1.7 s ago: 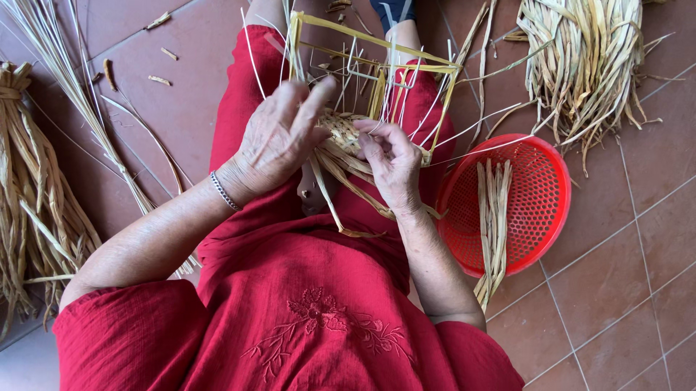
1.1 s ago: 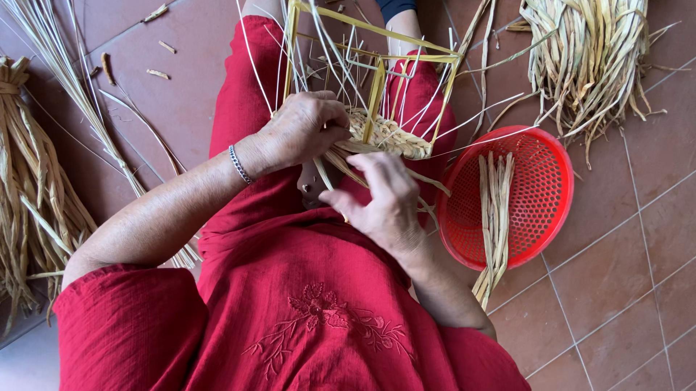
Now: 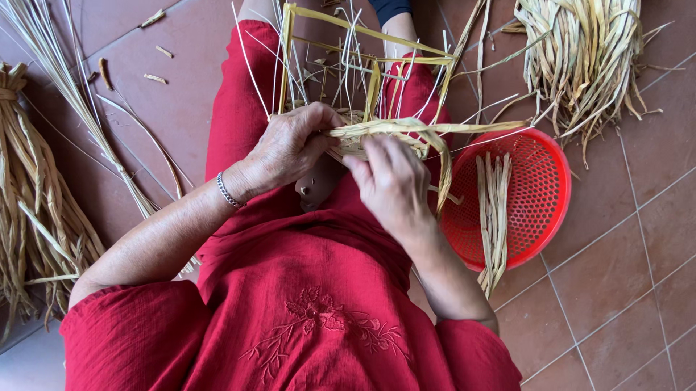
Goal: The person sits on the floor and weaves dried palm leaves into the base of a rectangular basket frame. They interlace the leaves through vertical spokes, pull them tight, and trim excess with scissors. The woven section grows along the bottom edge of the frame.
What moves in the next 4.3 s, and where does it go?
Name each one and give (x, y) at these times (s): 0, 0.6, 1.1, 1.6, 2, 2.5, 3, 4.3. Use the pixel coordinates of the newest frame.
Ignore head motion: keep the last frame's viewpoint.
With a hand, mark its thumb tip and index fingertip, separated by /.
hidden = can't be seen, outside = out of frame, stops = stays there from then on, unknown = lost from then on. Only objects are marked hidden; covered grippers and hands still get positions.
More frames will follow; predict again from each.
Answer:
left hand: (335, 137)/(335, 124) (340, 133)/(331, 119) (339, 144)/(336, 130) (326, 144)/(331, 134) (326, 125)/(334, 120) (335, 124)/(335, 122) (341, 112)/(349, 100) (275, 121)/(273, 111)
right hand: (346, 156)/(360, 149) (353, 160)/(352, 153) (358, 146)/(372, 105) (351, 136)/(373, 137) (373, 177)/(380, 181) (354, 192)/(375, 174) (380, 133)/(389, 131) (386, 143)/(396, 137)

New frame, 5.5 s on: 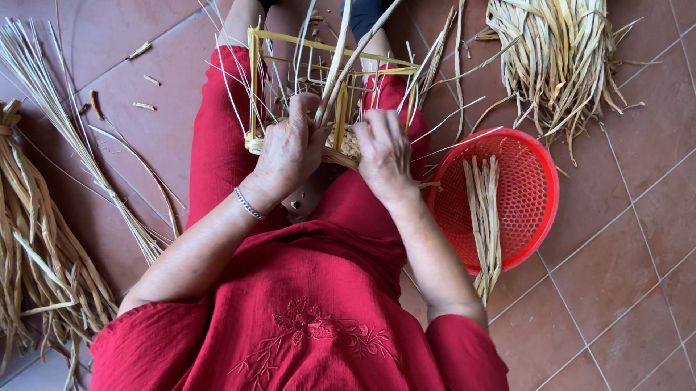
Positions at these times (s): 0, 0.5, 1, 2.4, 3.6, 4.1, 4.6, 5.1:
rectangular basket frame with woven base and spokes: (332, 109) (328, 106) (334, 112) (327, 118) (316, 114) (327, 107) stops
left hand: (323, 130)/(313, 103) (326, 149)/(322, 146) (316, 169)/(331, 136) (314, 169)/(327, 154) (349, 147)/(344, 148) (342, 164)/(345, 154) (260, 148)/(259, 134) (252, 142)/(253, 132)
right hand: (369, 132)/(359, 125) (339, 115)/(328, 97) (367, 150)/(365, 140) (363, 213)/(360, 228) (353, 210)/(367, 188) (370, 191)/(390, 158) (369, 145)/(372, 132) (359, 137)/(356, 141)

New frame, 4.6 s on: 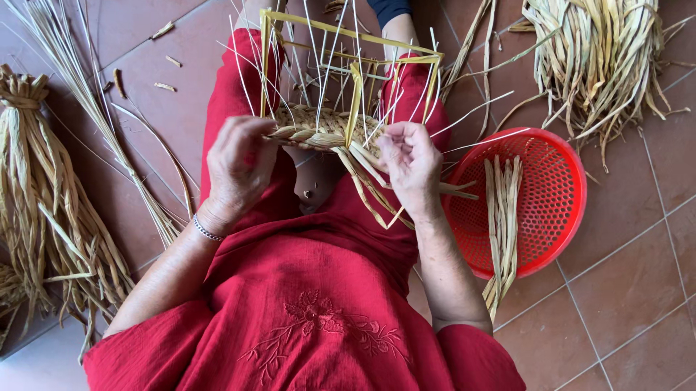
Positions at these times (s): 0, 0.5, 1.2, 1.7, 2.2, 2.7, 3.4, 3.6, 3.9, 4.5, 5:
left hand: (269, 138)/(268, 125) (262, 131)/(264, 122) (262, 130)/(264, 126) (265, 127)/(244, 112) (314, 124)/(311, 120) (351, 148)/(345, 134) (361, 147)/(361, 141) (364, 136)/(359, 133) (357, 148)/(357, 139) (338, 141)/(358, 131) (360, 152)/(363, 127)
right hand: (382, 141)/(387, 127) (373, 133)/(369, 136) (408, 143)/(406, 145) (432, 123)/(427, 132) (381, 86)/(376, 85) (394, 94)/(392, 89) (396, 134)/(405, 136) (395, 137)/(406, 142) (389, 170)/(406, 182) (365, 192)/(369, 174) (357, 217)/(358, 198)

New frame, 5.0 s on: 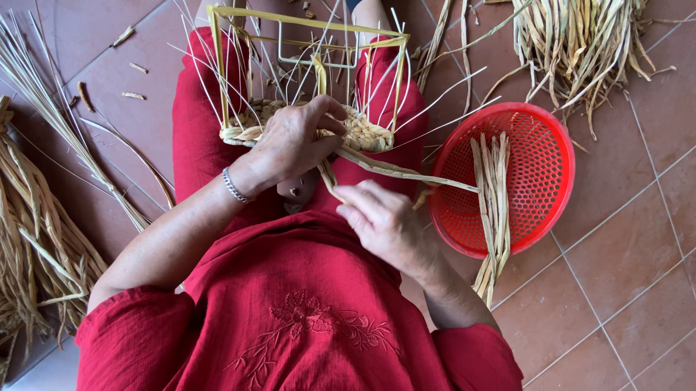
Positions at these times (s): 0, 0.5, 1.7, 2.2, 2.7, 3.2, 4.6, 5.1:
left hand: (338, 140)/(338, 114) (326, 138)/(336, 127) (327, 148)/(344, 121) (321, 161)/(319, 156) (326, 159)/(327, 153) (330, 139)/(327, 85) (331, 170)/(357, 138) (351, 140)/(356, 122)
right hand: (341, 206)/(338, 188) (380, 158)/(384, 146) (388, 144)/(392, 146) (342, 133)/(357, 132) (341, 135)/(348, 133) (372, 133)/(376, 134) (378, 171)/(379, 159) (392, 140)/(393, 137)

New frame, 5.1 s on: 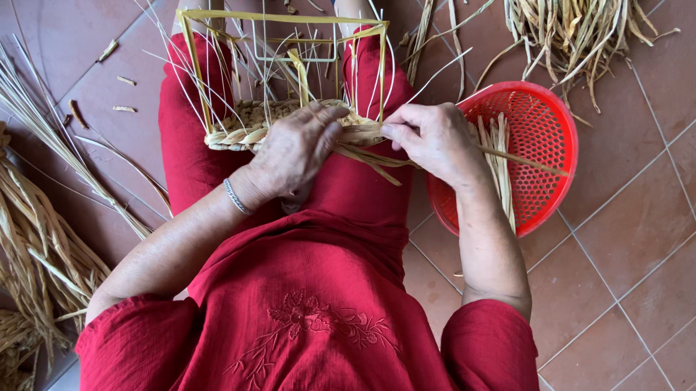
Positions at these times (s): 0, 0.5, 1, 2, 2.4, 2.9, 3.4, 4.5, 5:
rectangular basket frame with woven base and spokes: (291, 89) (289, 90) (287, 88) (289, 102) (287, 112) (314, 106) (292, 101) (295, 97) (296, 97)
single dried palm leaf strip: hidden hidden hidden hidden hidden (485, 188) (538, 130) (313, 189) hidden
left hand: (339, 129)/(343, 110) (330, 137)/(324, 129) (334, 124)/(329, 119) (341, 162)/(346, 150) (336, 141)/(331, 140) (330, 159)/(334, 145) (317, 144)/(317, 121) (331, 158)/(332, 151) (344, 127)/(338, 111)
right hand: (382, 126)/(384, 123) (352, 128)/(374, 131) (383, 151)/(390, 152) (367, 103)/(368, 102) (419, 127)/(419, 122) (470, 184)/(474, 170) (543, 158)/(543, 157) (344, 140)/(360, 142) (377, 159)/(386, 161)

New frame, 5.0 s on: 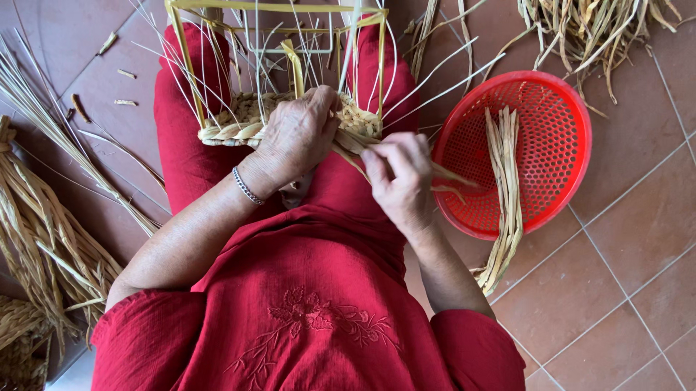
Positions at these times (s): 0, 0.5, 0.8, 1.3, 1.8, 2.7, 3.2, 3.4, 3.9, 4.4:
left hand: (338, 117)/(332, 99) (345, 130)/(353, 116) (356, 129)/(350, 122) (357, 123)/(345, 116) (343, 152)/(362, 116) (366, 154)/(362, 108) (365, 137)/(358, 90) (358, 140)/(358, 93) (343, 150)/(334, 140) (345, 115)/(335, 104)
right hand: (372, 150)/(382, 152) (372, 96)/(369, 99) (369, 106)/(377, 103) (358, 175)/(366, 156) (382, 135)/(382, 123) (386, 120)/(391, 122) (380, 105)/(377, 114) (380, 107)/(380, 112) (367, 136)/(381, 129) (382, 158)/(395, 157)

